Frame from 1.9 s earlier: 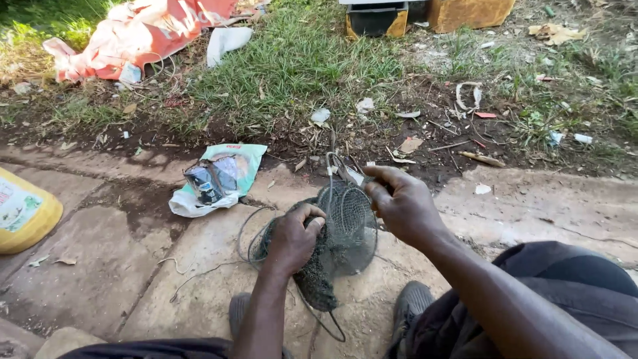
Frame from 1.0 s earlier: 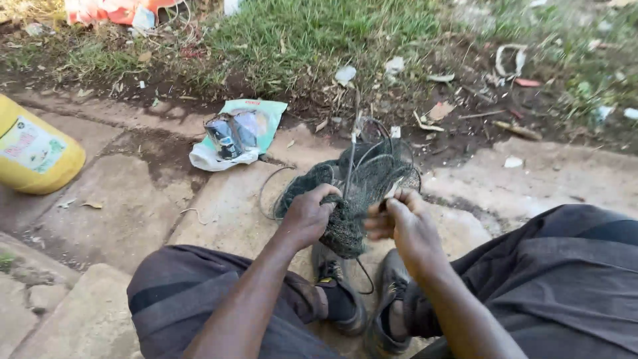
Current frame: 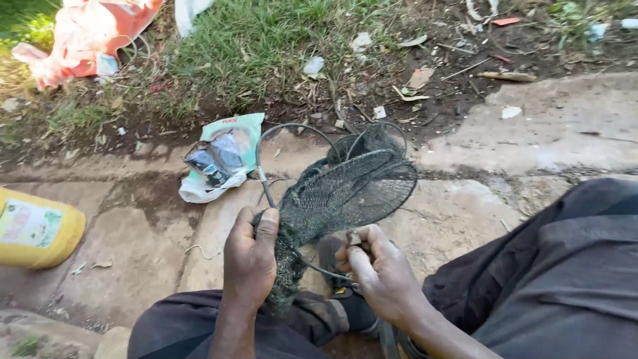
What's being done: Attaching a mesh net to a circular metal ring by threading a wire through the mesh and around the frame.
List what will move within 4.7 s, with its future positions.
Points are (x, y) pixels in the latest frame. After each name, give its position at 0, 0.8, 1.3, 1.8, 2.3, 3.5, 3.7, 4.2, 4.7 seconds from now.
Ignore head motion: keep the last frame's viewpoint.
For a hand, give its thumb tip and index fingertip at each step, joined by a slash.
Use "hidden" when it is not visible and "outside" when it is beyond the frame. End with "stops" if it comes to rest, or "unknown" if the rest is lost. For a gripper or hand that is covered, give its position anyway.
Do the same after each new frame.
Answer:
dark green mesh net: (329, 204) (308, 199) (308, 199) (303, 202) (282, 200) (291, 213) (283, 216) (275, 222) (266, 215)
metal ring with silver crimp: (309, 204) (280, 216) (275, 219) (258, 233) (251, 239) (260, 243) (258, 248) (249, 251) (241, 248)
small metal blade: (353, 238) (288, 244) (256, 223) (219, 226) hidden (221, 252) (210, 257) (243, 270) (266, 286)
left hand: (272, 217)/(275, 228) (238, 228)/(248, 228) (246, 240)/(247, 229) (240, 242)/(223, 235) (184, 241)/(163, 242) (188, 251)/(187, 248) (185, 252)/(180, 253) (149, 255)/(161, 255) (140, 253)/(147, 252)
right hand: (353, 251)/(348, 248) (296, 261)/(290, 246) (269, 248)/(259, 212) (245, 252)/(229, 219) (281, 325)/(266, 303) (243, 273)/(229, 241) (225, 281)/(213, 247) (265, 289)/(252, 261) (286, 313)/(271, 295)

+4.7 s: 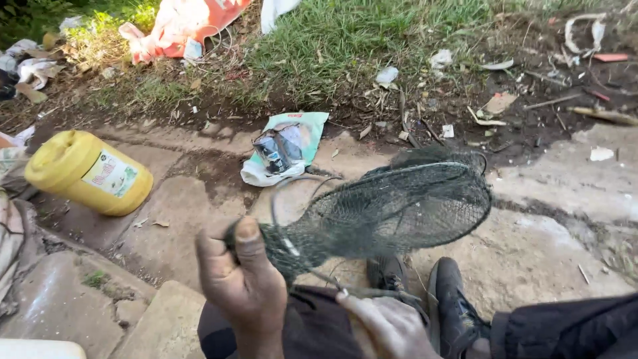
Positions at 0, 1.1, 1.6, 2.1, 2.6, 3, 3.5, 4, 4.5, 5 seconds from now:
dark green mesh net: (369, 217) (425, 226) (434, 221) (432, 231) (402, 229) (409, 229) (406, 235) (398, 233) (404, 230) (395, 224)
metal ring with silver crimp: (339, 244) (390, 261) (398, 262) (400, 264) (380, 262) (371, 260) (353, 255) (355, 252) (355, 250) (347, 244)
small metal blade: (339, 287) (383, 186) (415, 186) (384, 196) (364, 216) (329, 235) (324, 258) (327, 264) (327, 257) (328, 249)
left hand: (250, 228)/(253, 229) (357, 255)/(357, 235) (355, 248)/(360, 239) (338, 249)/(352, 239) (313, 256)/(321, 261) (330, 251)/(334, 248) (297, 242)/(299, 232) (297, 244)/(299, 233) (320, 257)/(316, 240) (293, 239)/(298, 228)
right hand: (354, 319)/(345, 297) (377, 210)/(376, 204) (404, 209)/(400, 203) (382, 219)/(379, 216) (382, 237)/(373, 234) (343, 256)/(336, 239) (341, 276)/(328, 260) (347, 286)/(338, 266) (329, 253)/(332, 263) (341, 260)/(345, 276)

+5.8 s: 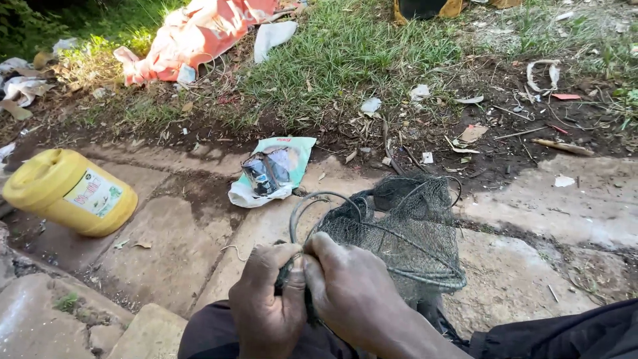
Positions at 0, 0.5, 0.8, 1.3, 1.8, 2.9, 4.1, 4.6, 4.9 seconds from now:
dark green mesh net: (384, 244) (345, 254) (367, 241) (381, 237) (372, 249) (381, 238) (383, 239) (383, 247) (389, 245)
metal ring with silver crimp: (339, 264) (340, 265) (349, 267) (374, 267) (371, 269) (362, 253) (348, 252) (353, 256) (359, 254)
small metal blade: (397, 187) (458, 132) (324, 267) (376, 230) (369, 230) (338, 246) hidden hidden hidden
left hand: (304, 268)/(298, 250) (251, 255)/(254, 246) (261, 252)/(265, 233) (343, 288)/(338, 266) (334, 274)/(338, 259) (335, 274)/(332, 258) (326, 272)/(320, 256) (327, 272)/(320, 260) (333, 277)/(330, 262)
right hand: (309, 263)/(310, 260) (470, 157)/(459, 168) (341, 272)/(328, 270) (386, 244)/(374, 246) (380, 248)/(375, 235) (348, 263)/(348, 247) (340, 275)/(340, 256) (348, 284)/(347, 266) (351, 272)/(352, 258)

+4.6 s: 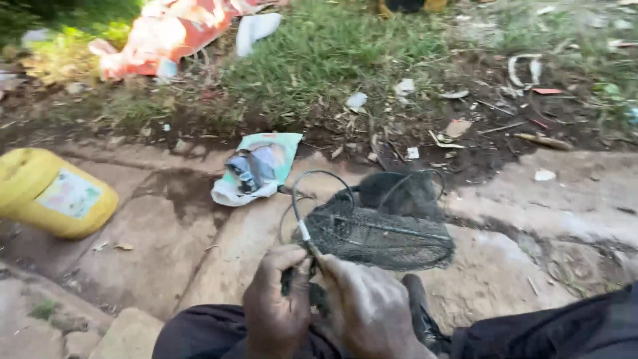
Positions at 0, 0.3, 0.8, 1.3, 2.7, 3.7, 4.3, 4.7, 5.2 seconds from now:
dark green mesh net: (364, 239) (369, 237) (368, 234) (367, 234) (369, 227) (395, 232) (400, 237) (392, 240) (388, 241)
metal ring with silver crimp: (334, 249) (340, 247) (336, 246) (338, 246) (338, 242) (350, 255) (359, 259) stops
small metal blade: hidden hidden (345, 257) hidden (366, 264) (378, 246) (368, 262) (372, 268) (368, 266)
left hand: (308, 267)/(301, 255) (314, 271)/(310, 256) (311, 269)/(301, 260) (316, 275)/(312, 266) (295, 271)/(284, 264) (358, 285)/(358, 275) (355, 282)/(371, 274) (359, 286)/(374, 276) (357, 289)/(376, 277)
right hand: (329, 278)/(328, 259) (332, 266)/(332, 252) (357, 280)/(361, 263) (331, 274)/(331, 254) (373, 288)/(377, 263) (383, 271)/(384, 263) (383, 284)/(383, 279) (382, 295)/(383, 276) (375, 292)/(375, 277)

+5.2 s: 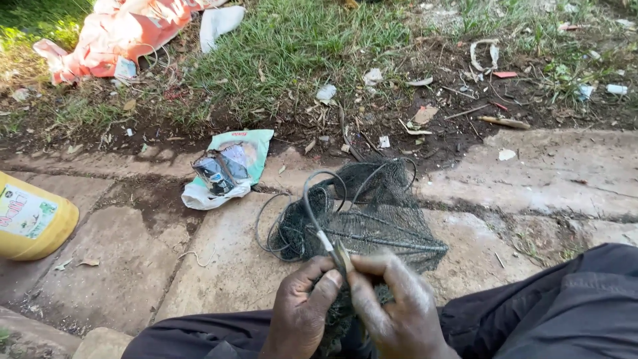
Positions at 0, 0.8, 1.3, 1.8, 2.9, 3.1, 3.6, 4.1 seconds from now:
dark green mesh net: (364, 231) (360, 228) (361, 227) (299, 233) (317, 252) (320, 253) (405, 228) (468, 228)
metal ring with silver crimp: (337, 254) (326, 248) (343, 251) (419, 227) (287, 284) (279, 286) (259, 283) (272, 269)
small metal blade: (344, 257) (338, 251) (369, 250) (495, 199) (265, 348) (319, 282) (459, 198) (520, 178)
left hand: (335, 281)/(354, 267) (329, 276)/(341, 273) (336, 271)/(339, 260) (196, 230)/(200, 211) (259, 225)/(262, 210) (222, 238)/(251, 208) (232, 256)/(246, 240) (186, 239)/(210, 229)
right hand: (353, 282)/(352, 267) (350, 276)/(351, 261) (376, 265)/(365, 267) (503, 213)/(489, 204) (285, 340)/(289, 340) (333, 289)/(335, 295) (468, 212)/(474, 197) (526, 189)/(523, 187)

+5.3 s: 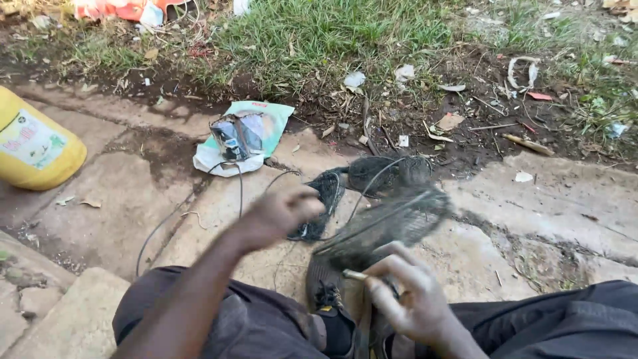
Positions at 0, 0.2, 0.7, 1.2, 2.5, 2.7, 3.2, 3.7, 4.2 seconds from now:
dark green mesh net: (384, 234) (372, 232) (357, 199) (348, 198) (377, 224) (393, 224) (396, 229) (367, 226) (357, 217)
small metal blade: (356, 275) (349, 290) (426, 228) (424, 235) (461, 196) hidden hidden hidden (390, 252)
left hand: (319, 207)/(316, 195) (349, 255)/(356, 249) (309, 197)/(316, 180) (277, 175)/(286, 161) (255, 186)/(263, 178) (352, 258)/(357, 245) (336, 214)/(338, 207) (331, 182)/(336, 193) (336, 211)/(348, 172)
right hand: (371, 283)/(370, 282) (365, 298)/(365, 295) (435, 242)/(426, 238) (414, 242)/(413, 238) (470, 191)/(468, 192) (446, 186)/(446, 188) (512, 190)/(513, 185) (441, 222)/(438, 219) (410, 244)/(400, 244)

